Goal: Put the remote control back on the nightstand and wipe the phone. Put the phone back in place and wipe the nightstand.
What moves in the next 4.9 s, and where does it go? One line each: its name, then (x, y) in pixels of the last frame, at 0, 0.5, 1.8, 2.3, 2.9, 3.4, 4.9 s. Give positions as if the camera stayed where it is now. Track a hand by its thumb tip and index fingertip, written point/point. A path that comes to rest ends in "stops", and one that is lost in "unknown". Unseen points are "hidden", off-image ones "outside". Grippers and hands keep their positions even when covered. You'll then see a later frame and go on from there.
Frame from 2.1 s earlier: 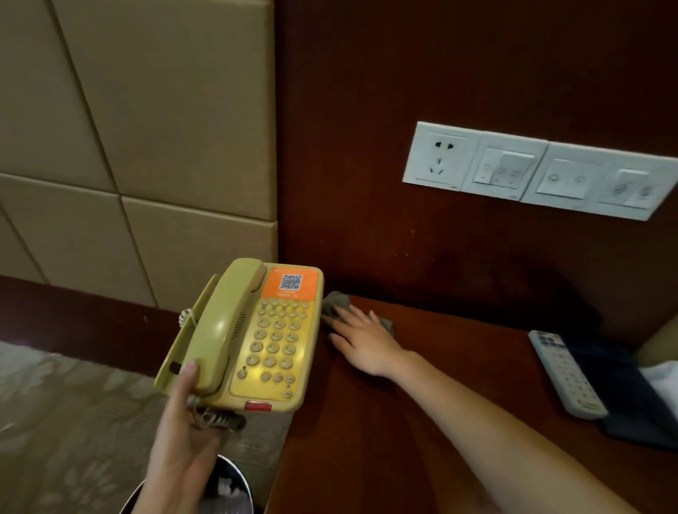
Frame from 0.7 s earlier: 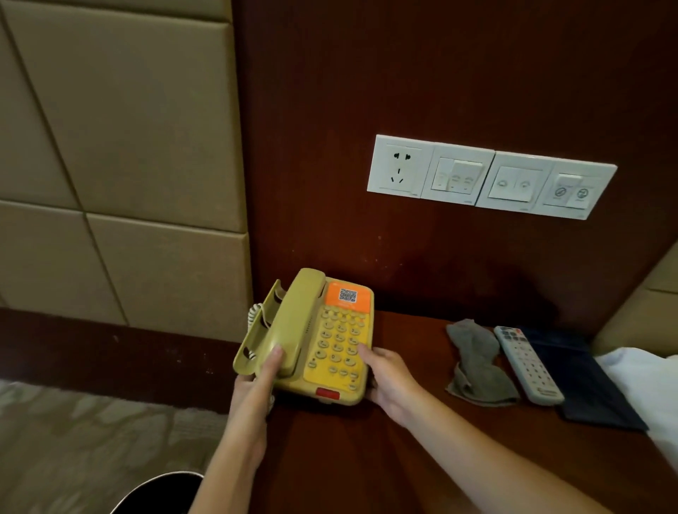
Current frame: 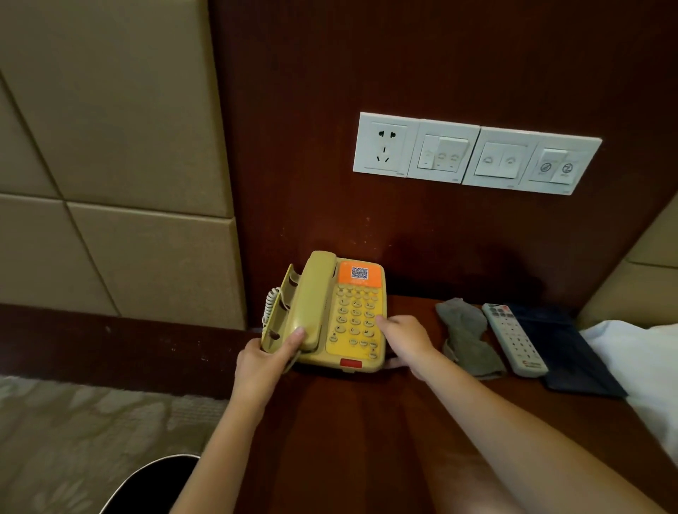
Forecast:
gray cleaning cloth: (469, 340) (462, 330) outside outside (325, 502) (490, 439) (610, 424)
left hand: (304, 327)/(278, 335) (324, 296)/(293, 281) outside/(348, 511) (377, 414)/(391, 425) (311, 478)/(286, 425) (474, 423)/(446, 378) (632, 442)/(610, 403)
right hand: (377, 315)/(370, 326) (442, 340)/(451, 310) outside (386, 416)/(396, 419) (438, 453)/(430, 420) (536, 448)/(517, 422) (646, 451)/(627, 408)

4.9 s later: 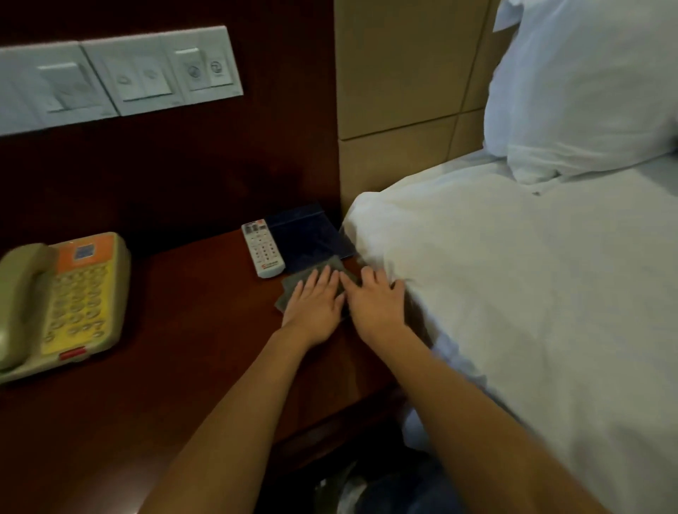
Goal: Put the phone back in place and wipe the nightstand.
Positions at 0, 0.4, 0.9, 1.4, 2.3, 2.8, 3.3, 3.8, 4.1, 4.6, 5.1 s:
gray cleaning cloth: (316, 286) (347, 296) (367, 367) (77, 501) (3, 425) outside (155, 499) outside (170, 502) outside (188, 446)
left hand: (343, 290)/(336, 266) (380, 299)/(375, 274) (384, 393)/(394, 343) outside/(117, 463) outside outside (155, 467)/(186, 458) outside (150, 469)/(200, 474) outside (214, 490)/(212, 420)
right hand: (352, 291)/(342, 265) (387, 303)/(379, 288) (404, 388)/(398, 354) outside/(130, 456) (102, 441)/(90, 421) (104, 467)/(93, 450) (234, 426)/(221, 414) (271, 414)/(256, 402) (307, 405)/(292, 392) (310, 415)/(298, 400) (388, 347)/(378, 335)

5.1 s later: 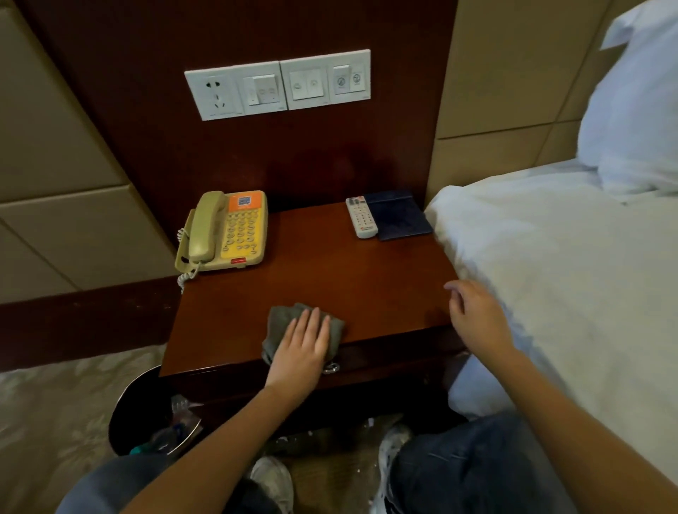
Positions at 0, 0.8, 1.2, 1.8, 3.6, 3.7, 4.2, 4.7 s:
gray cleaning cloth: (302, 333) (354, 318) (330, 321) (469, 297) (400, 360) (390, 362) (474, 340) (394, 358)
left hand: (314, 366)/(318, 321) (374, 349)/(379, 295) (362, 354)/(353, 295) (490, 317)/(509, 285) (381, 372)/(425, 374) (362, 369)/(411, 377) (454, 354)/(491, 344) (375, 372)/(418, 367)
right hand: (455, 292)/(448, 285) (472, 307)/(462, 299) (456, 364)/(444, 353) (494, 367)/(488, 358) (484, 356)/(488, 378) (481, 358)/(480, 379) (498, 355)/(483, 355) (467, 378)/(457, 389)

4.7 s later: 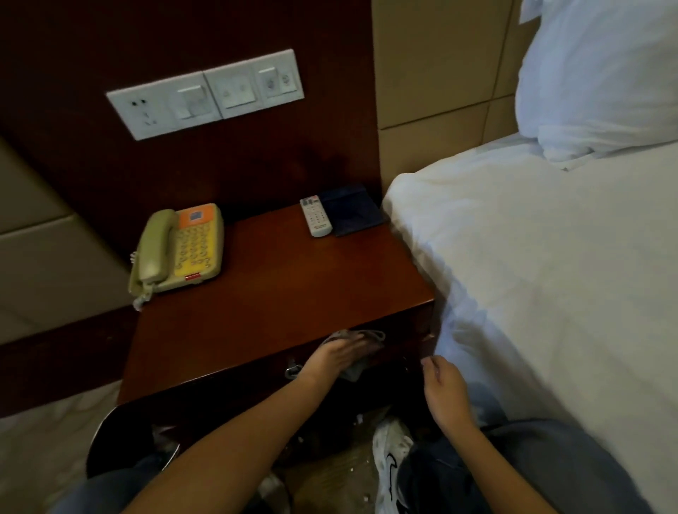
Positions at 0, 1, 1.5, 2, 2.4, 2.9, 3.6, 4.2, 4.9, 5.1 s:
gray cleaning cloth: (355, 351) (184, 352) (305, 275) (373, 253) (224, 307) (151, 371) (214, 389) (302, 380) (303, 370) (290, 372)
left hand: (337, 368)/(379, 356) (157, 367)/(150, 337) (304, 284)/(293, 262) (367, 264)/(364, 242) (204, 323)/(202, 300) (132, 398)/(101, 385) (171, 365)/(207, 378) (244, 346)/(290, 369) unknown
right hand: (427, 359)/(419, 372) (164, 370)/(170, 338) (308, 286)/(303, 265) (371, 265)/(376, 244) (203, 325)/(203, 300) (133, 399)/(121, 369) (223, 386)/(173, 356) (384, 290)/(382, 256) (314, 367)/(311, 383) (314, 355)/(303, 369)

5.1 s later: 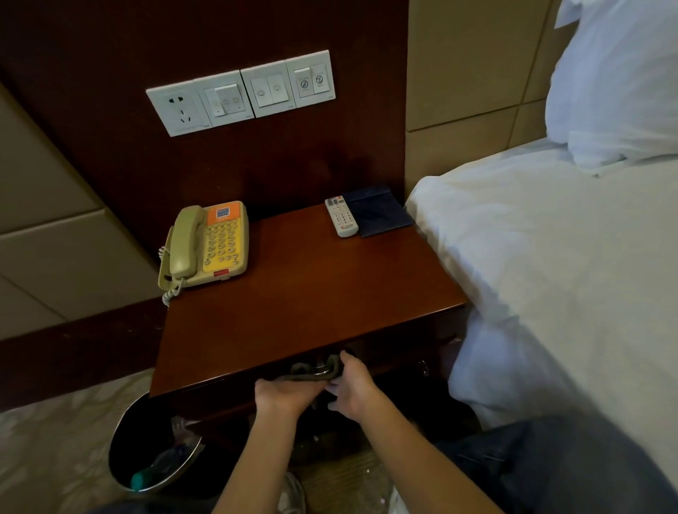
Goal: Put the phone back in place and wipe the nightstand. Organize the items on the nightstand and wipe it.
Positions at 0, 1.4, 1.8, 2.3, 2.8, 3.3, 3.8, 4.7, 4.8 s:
gray cleaning cloth: (314, 371) (199, 402) (191, 386) (334, 280) (351, 268) (354, 254) (341, 251) stops
white remote control: (341, 216) (341, 216) (341, 216) (341, 216) (341, 216) (341, 216) (340, 214) (235, 196) (215, 193)
dark blue notepad folder: (378, 211) (378, 211) (378, 211) (378, 211) (378, 211) (378, 211) (374, 211) (284, 234) (275, 237)
left hand: (272, 358)/(311, 365) (168, 408)/(188, 395) (153, 370)/(184, 375) (312, 284)/(320, 302) (361, 261)/(343, 241) (382, 267)/(374, 245) (354, 213)/(314, 205) (249, 198)/(236, 204) (231, 194)/(220, 201)
right hand: (344, 355)/(331, 368) (247, 373)/(223, 392) (237, 347)/(208, 383) (361, 266)/(353, 294) (376, 269)/(369, 253) (384, 222)/(398, 209) (372, 227)/(395, 213) (283, 245)/(314, 220) (270, 249)/(301, 225)

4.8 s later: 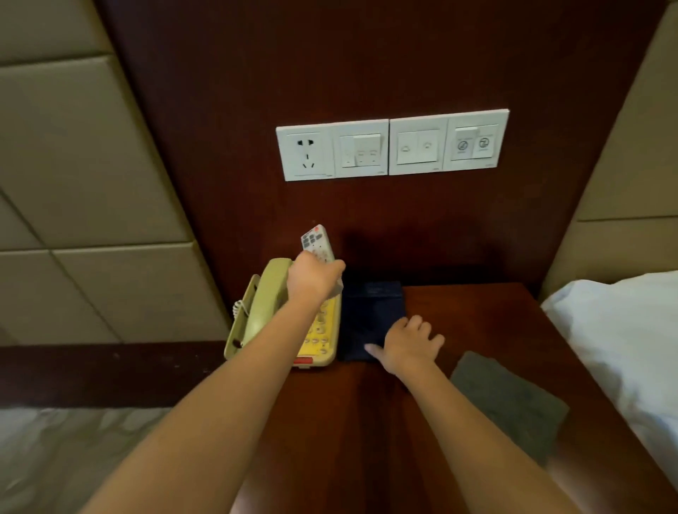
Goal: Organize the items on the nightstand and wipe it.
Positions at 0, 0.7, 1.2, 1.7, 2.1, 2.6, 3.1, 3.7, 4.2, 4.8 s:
gray cleaning cloth: (506, 404) (506, 404) (506, 404) (506, 404) (501, 418) (406, 361) (349, 341) (354, 347) (347, 317) (337, 309)
white remote control: (321, 258) (344, 277) (438, 305) (420, 308) stops
left hand: (339, 262)/(323, 266) (359, 283)/(342, 281) (440, 335)/(422, 310) (410, 347)/(401, 314) (405, 353)/(395, 328) (388, 397)/(365, 357) (388, 395)/(364, 354) (390, 400)/(366, 365) (389, 409)/(368, 390) (389, 398)/(364, 353)
right hand: (367, 338)/(410, 313) (384, 326)/(412, 311) (445, 301)/(443, 309) (433, 302)/(430, 305) (460, 347)/(477, 348) (418, 362)/(414, 337) (368, 347)/(356, 330) (381, 355)/(368, 338) (374, 332)/(357, 308) (364, 319)/(355, 308)

